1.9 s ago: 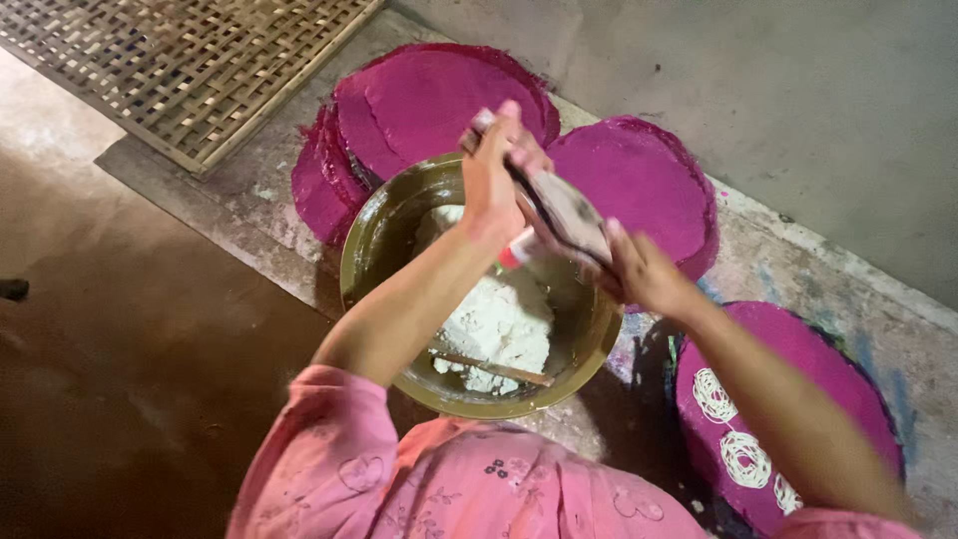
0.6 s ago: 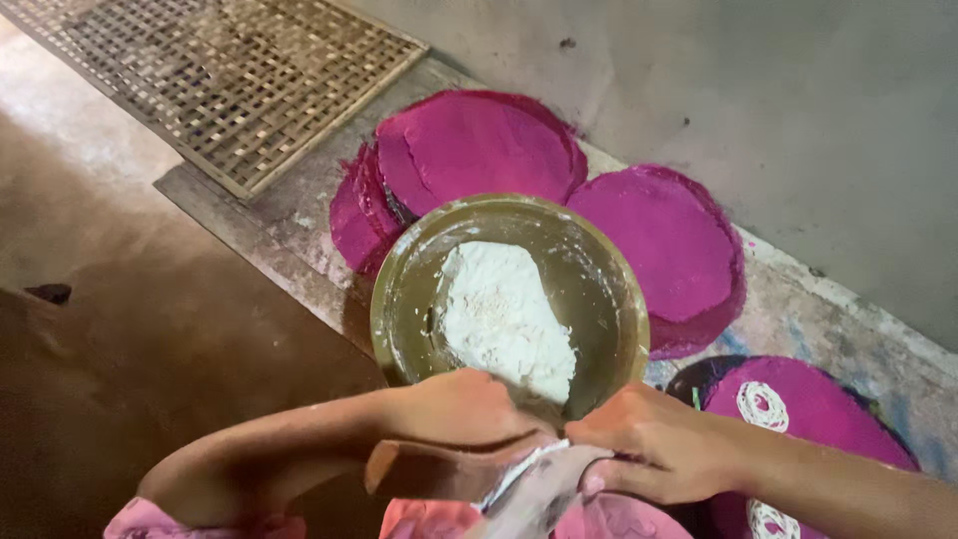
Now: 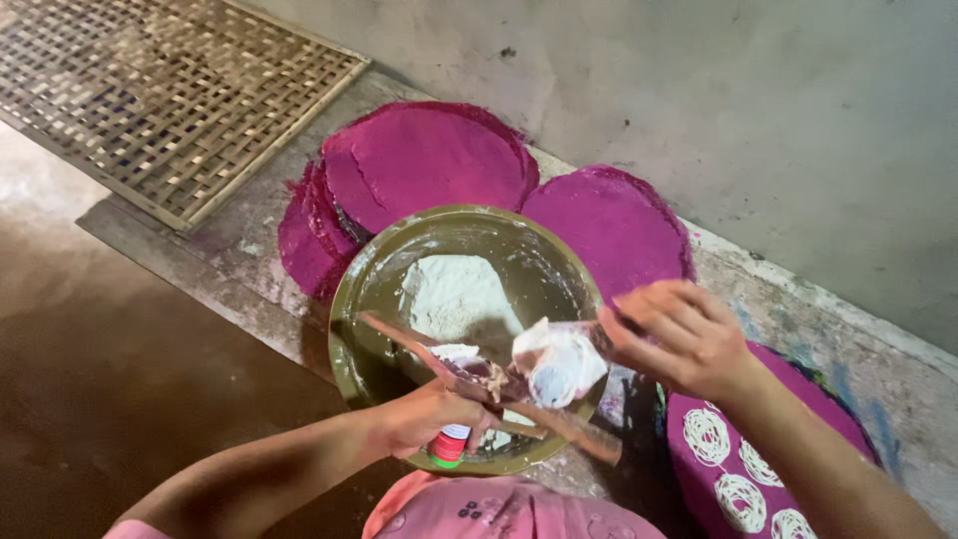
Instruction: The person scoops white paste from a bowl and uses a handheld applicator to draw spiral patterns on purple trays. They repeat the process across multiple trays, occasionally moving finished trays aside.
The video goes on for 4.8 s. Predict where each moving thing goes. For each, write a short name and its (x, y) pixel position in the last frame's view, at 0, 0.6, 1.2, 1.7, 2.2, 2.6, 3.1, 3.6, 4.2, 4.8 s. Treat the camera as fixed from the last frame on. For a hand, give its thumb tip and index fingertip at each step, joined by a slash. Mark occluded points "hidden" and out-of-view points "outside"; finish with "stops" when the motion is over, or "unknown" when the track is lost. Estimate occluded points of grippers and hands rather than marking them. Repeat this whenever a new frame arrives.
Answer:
wooden dough press: (516, 371) (490, 366) (389, 337) (387, 353) (401, 339) (476, 339) (451, 331) (420, 281) (408, 244) (418, 276)
flat wooden spatula: (516, 428) (476, 418) (458, 413) (474, 394) (547, 409) (508, 341) (479, 345) (461, 308) (458, 322) (548, 246)
left hand: (485, 424)/(490, 428) (471, 422)/(477, 417) (412, 368)/(391, 337) (412, 366)/(400, 343) (425, 366)/(412, 340) (479, 379)/(461, 323) (452, 358)/(447, 318) (411, 303)/(388, 276) (420, 269)/(357, 215) (405, 298)/(383, 250)
right hand: (614, 334)/(605, 319) (608, 397)/(565, 414) (490, 436)/(486, 412) (534, 398)/(511, 384) (609, 415)/(583, 399) (541, 358)/(534, 342) (544, 368)/(523, 345) (496, 330)/(475, 292) (493, 351)/(483, 319) (574, 290)/(550, 271)

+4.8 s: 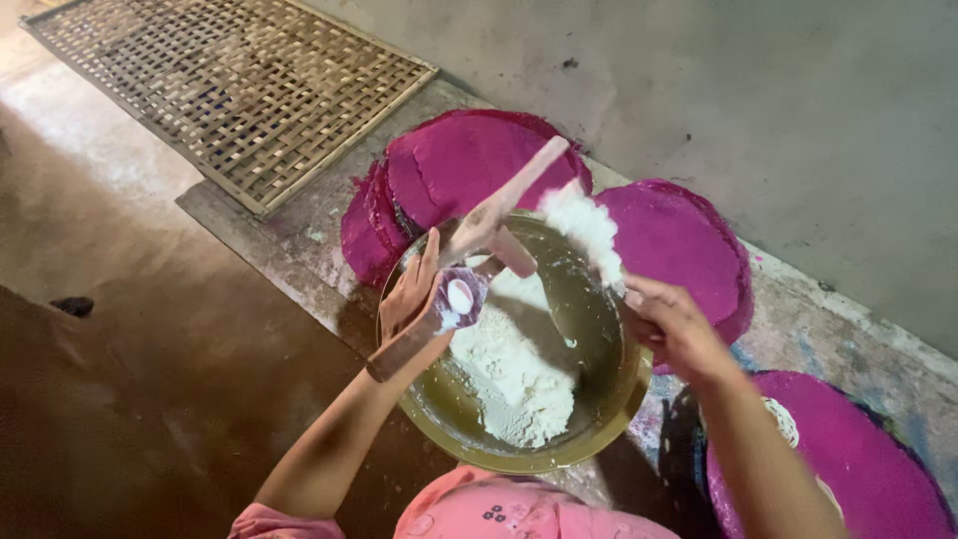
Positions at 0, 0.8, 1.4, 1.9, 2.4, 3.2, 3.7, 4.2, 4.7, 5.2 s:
wooden dough press: (465, 269) (484, 318) (458, 289) (454, 268) (445, 265) (638, 489) outside outside outside outside
flat wooden spatula: (596, 252) (529, 330) (489, 281) (515, 321) (505, 412) stops
pink mesh mat with spirals: (823, 467) (823, 467) (823, 467) (823, 467) (823, 467) (823, 467) (823, 467) (790, 503) (802, 523) (856, 526)
black woven round tray: (816, 467) (816, 467) (816, 467) (816, 467) (816, 467) (816, 467) (833, 519) (780, 505) (792, 517) (852, 526)
left hand: (451, 290)/(436, 242) (487, 353)/(487, 320) (464, 316)/(453, 285) (469, 300)/(450, 258) (461, 316)/(464, 290) (648, 524)/(668, 503) (809, 450)/(837, 417) (701, 428)/(697, 402) (699, 481)/(680, 430) (800, 423)/(882, 434)
right hand: (618, 298)/(595, 278) (611, 345)/(584, 330) (556, 330)/(529, 286) (540, 343)/(533, 316) (548, 375)/(527, 322) (676, 535)/(687, 476) outside outside outside outside

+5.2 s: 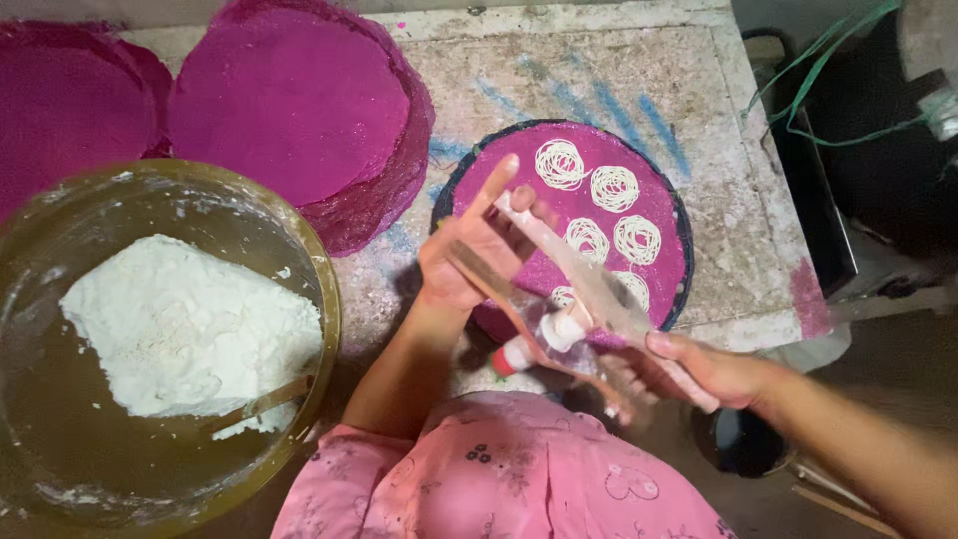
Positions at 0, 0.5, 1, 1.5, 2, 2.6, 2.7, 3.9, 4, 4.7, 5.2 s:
wooden dough press: (576, 311) (551, 271) (553, 268) (561, 249) (583, 232) (566, 203) (573, 203) (601, 163) (613, 159) (537, 129) (528, 124)
left hand: (444, 224)/(511, 174) (430, 176)/(448, 181) (425, 170)/(446, 179) (484, 185)/(515, 203) (470, 236)/(488, 221) (437, 100)/(476, 117) (444, 102)/(481, 118) (525, 189)/(519, 162) (517, 226)/(502, 171) (388, 21)/(434, 55) (383, 25)/(426, 53)
right hand: (646, 333)/(593, 368) (604, 292)/(599, 347) (604, 293)/(612, 342) (603, 276)/(597, 302) (633, 259)/(599, 292) (613, 215)/(614, 270) (620, 214)/(626, 272) (632, 190)/(632, 223) (647, 187)/(639, 217) (573, 139)/(585, 186) (563, 128)/(576, 176)

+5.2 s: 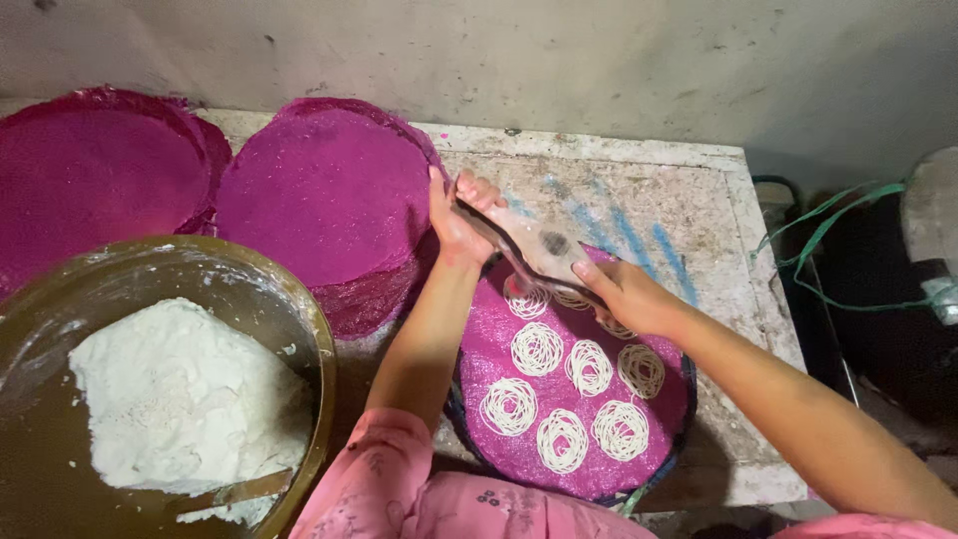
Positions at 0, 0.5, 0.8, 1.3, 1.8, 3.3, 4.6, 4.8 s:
wooden dough press: (545, 252) (563, 240) (573, 230) (529, 309) (511, 294) (648, 287) (728, 453) (728, 453)
left hand: (426, 151)/(461, 181) (495, 176)/(534, 187) (516, 218)/(534, 226) (400, 222)/(452, 223) (382, 227)/(418, 255) (472, 331)/(486, 298) (499, 279)/(487, 253) (509, 271)/(497, 246)
right hand: (577, 261)/(584, 301) (596, 252)/(595, 275) (598, 244)/(604, 277) (574, 307)/(582, 354) (548, 303)/(564, 317) (687, 338)/(650, 349) (662, 441)/(679, 429) (652, 422)/(671, 421)

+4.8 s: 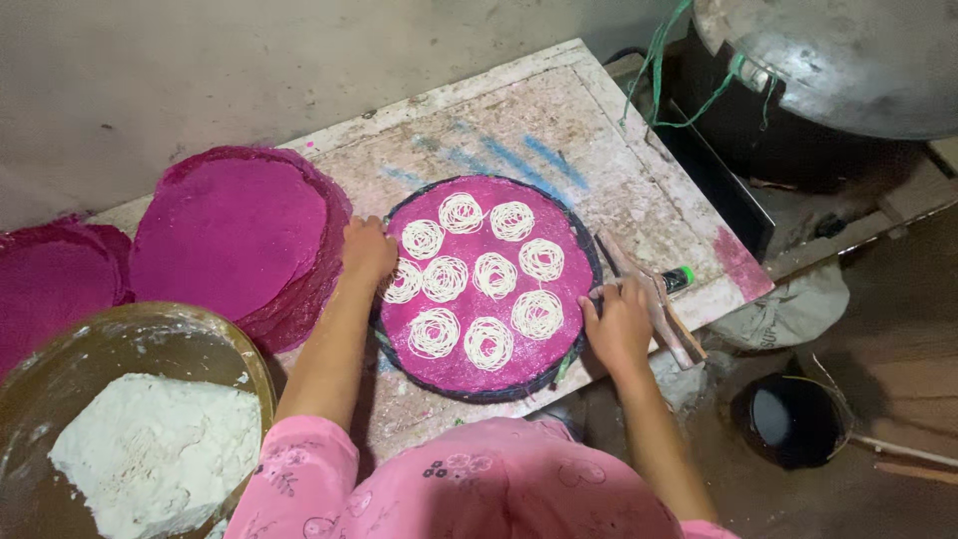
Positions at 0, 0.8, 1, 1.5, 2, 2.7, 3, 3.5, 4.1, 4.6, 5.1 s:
pink mesh mat with spirals: (486, 283) (494, 284) (494, 285) (540, 222) (567, 108) (551, 127) stops
plain pink mesh mat: (228, 240) (228, 240) (228, 240) (228, 240) (228, 240) (228, 240) (228, 240) (228, 240) (226, 236) (294, 216) (482, 254)
black woven round tray: (485, 289) (485, 289) (485, 289) (485, 289) (485, 289) (480, 273) (481, 284) (476, 309) (474, 297) stops
left hand: (399, 227)/(383, 212) (404, 235)/(381, 231) (411, 234)/(397, 231) (432, 162)/(421, 146) (504, 66)/(482, 55) (366, 258)/(340, 247) (399, 325)/(384, 306) (390, 344)/(363, 328) (203, 528)/(192, 506) (212, 528)/(198, 510) (391, 388)/(363, 359)
right hand: (579, 298)/(595, 290) (591, 278)/(602, 270) (591, 278)/(600, 274) (649, 154)/(648, 158) (632, 3)/outside (577, 230)/(604, 190) (574, 231)/(589, 196) (577, 271)/(596, 229) (230, 295)/(214, 279) (323, 200)/(302, 180) (564, 310)/(538, 296)

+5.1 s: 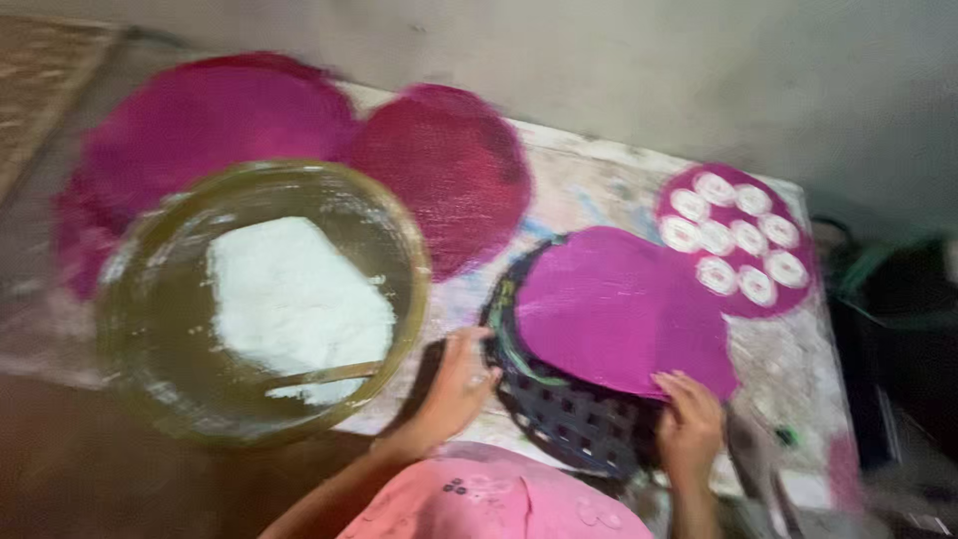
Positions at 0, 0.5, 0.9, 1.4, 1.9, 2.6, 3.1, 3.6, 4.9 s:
wooden dough press: (751, 446) (751, 446) (772, 426) (469, 407) (346, 444) (284, 304) (230, 294) (154, 349) (107, 295)
plain pink mesh mat: (626, 311) (607, 345) (607, 322) stops
black woven round tray: (591, 356) (602, 353) (598, 325) stops
olive bowl of white dough: (263, 302) (263, 302) (263, 302) (263, 302) (263, 302) (263, 302) (263, 302) (263, 302) (306, 302)
left hand: (496, 370)/(490, 331) (524, 355)/(494, 309) (516, 361)/(498, 309) (493, 424)/(520, 367) (284, 445)/(318, 418) (296, 352)/(308, 336) (265, 337)/(269, 327) (206, 362)/(190, 345) (153, 315)/(132, 295)
right hand: (675, 407)/(661, 380) (656, 442)/(673, 409) (753, 456)/(802, 452) (536, 447)/(542, 389) (416, 449)/(437, 423) (305, 331)/(271, 263) (315, 286)/(298, 272) (349, 223)/(317, 193) (126, 293)/(147, 270)

